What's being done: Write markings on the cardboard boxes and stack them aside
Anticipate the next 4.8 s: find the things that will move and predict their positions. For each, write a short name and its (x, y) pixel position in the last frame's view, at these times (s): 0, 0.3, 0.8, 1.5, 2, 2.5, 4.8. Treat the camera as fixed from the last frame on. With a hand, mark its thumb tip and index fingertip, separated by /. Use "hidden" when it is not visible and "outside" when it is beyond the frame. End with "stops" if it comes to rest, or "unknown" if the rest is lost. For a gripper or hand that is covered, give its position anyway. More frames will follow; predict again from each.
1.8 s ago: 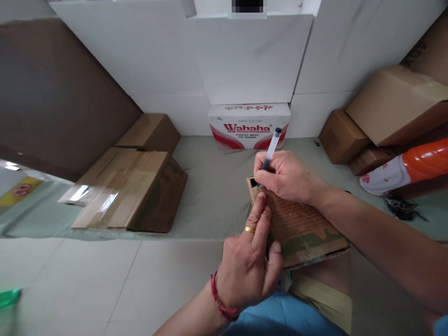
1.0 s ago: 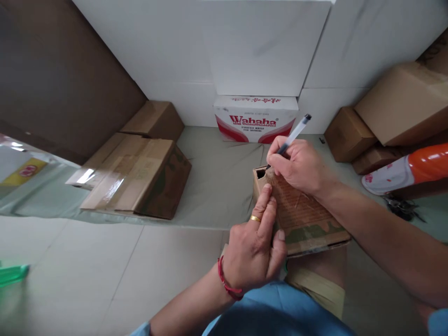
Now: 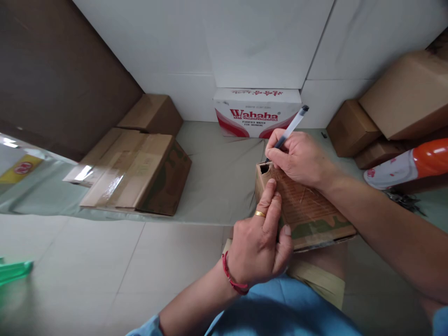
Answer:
green-printed coconut cardboard box: (305, 208) (305, 209) (305, 209) (305, 210) (305, 210) (304, 210) (282, 196)
left hand: (284, 229)/(283, 193) (284, 229)/(283, 191) (285, 229)/(285, 192) (286, 230)/(284, 192) (286, 229)/(284, 194) (286, 229)/(284, 194) (256, 239)/(253, 225)
right hand: (268, 153)/(273, 158) (268, 152)/(273, 157) (274, 152)/(279, 158) (261, 158)/(267, 163) (261, 157)/(267, 163) (262, 158)/(265, 164) (338, 206)/(359, 202)

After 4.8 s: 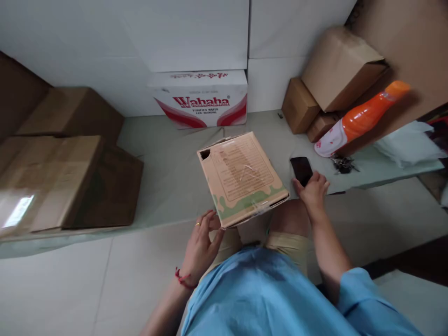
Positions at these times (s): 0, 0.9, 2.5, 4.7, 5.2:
green-printed coconut cardboard box: (242, 179) (248, 177) (246, 177) (225, 173) (213, 178)
black smartphone: (302, 171) (314, 160) (313, 158) (298, 179) (298, 179)
left hand: (221, 225)/(218, 213) (224, 210)/(226, 180) (223, 216)/(221, 180) (236, 214)/(233, 197) (175, 201)/(183, 184)
right hand: (295, 177)/(311, 171) (301, 167)/(304, 152) (299, 164)/(316, 155) (260, 151)/(251, 151) (248, 161)/(242, 157)

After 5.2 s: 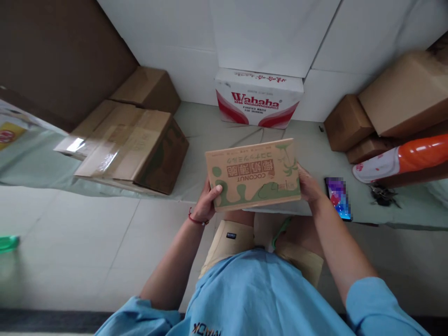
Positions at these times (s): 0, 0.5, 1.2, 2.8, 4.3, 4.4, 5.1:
green-printed coconut cardboard box: (253, 174) (304, 141) (338, 128) (335, 123) stops
coconut cardboard box marked 2422: (138, 152) (138, 152) (138, 152) hidden (279, 197) (267, 187) (276, 173)
left hand: (222, 185)/(225, 172) (298, 162)/(269, 127) (326, 152)/(319, 125) unknown
right hand: (290, 166)/(281, 161) (337, 192)/(333, 194) (352, 223)/(344, 222) (317, 225)/(311, 224) (335, 219)/(323, 201) unknown

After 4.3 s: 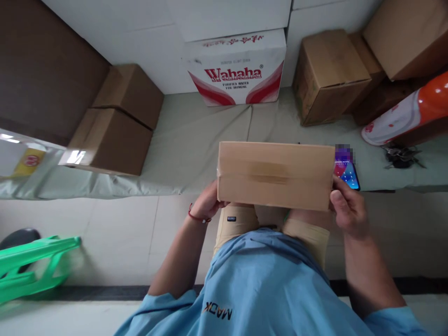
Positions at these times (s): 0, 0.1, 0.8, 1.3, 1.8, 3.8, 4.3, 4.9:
coconut cardboard box marked 2422: (276, 175) (265, 168) (272, 152) (308, 166) (269, 166) (266, 162) (274, 167) (274, 166)
left hand: (230, 180)/(228, 189) (231, 184)/(230, 190) (224, 183)/(225, 203) (249, 195)/(257, 186) (210, 194)/(222, 184) (205, 166)/(213, 152) (241, 212)/(210, 168) (229, 200)/(201, 176)

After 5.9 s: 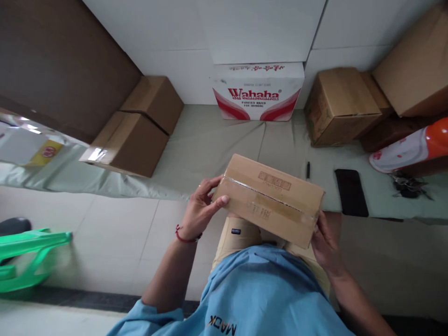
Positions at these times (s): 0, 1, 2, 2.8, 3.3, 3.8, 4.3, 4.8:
marker pen: (308, 172) (308, 172) (308, 175) (364, 145) (271, 132) stops
right hand: (314, 222)/(310, 206) (292, 250)/(290, 219) (313, 182)/(303, 173) (344, 143)/(342, 145) (258, 135)/(262, 138) (261, 138)/(266, 143) stops

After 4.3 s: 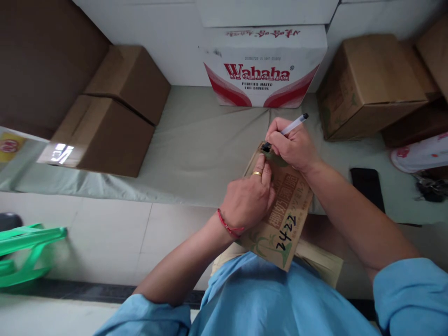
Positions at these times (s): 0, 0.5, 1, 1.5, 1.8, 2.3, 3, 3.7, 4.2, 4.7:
right hand: (268, 135)/(273, 142) (268, 136)/(275, 143) (269, 134)/(278, 143) (272, 134)/(279, 143) (273, 134)/(280, 143) (279, 129)/(285, 140) (280, 131)/(283, 142) (274, 132)/(276, 140) (271, 137)/(272, 143) (268, 135)/(272, 142)

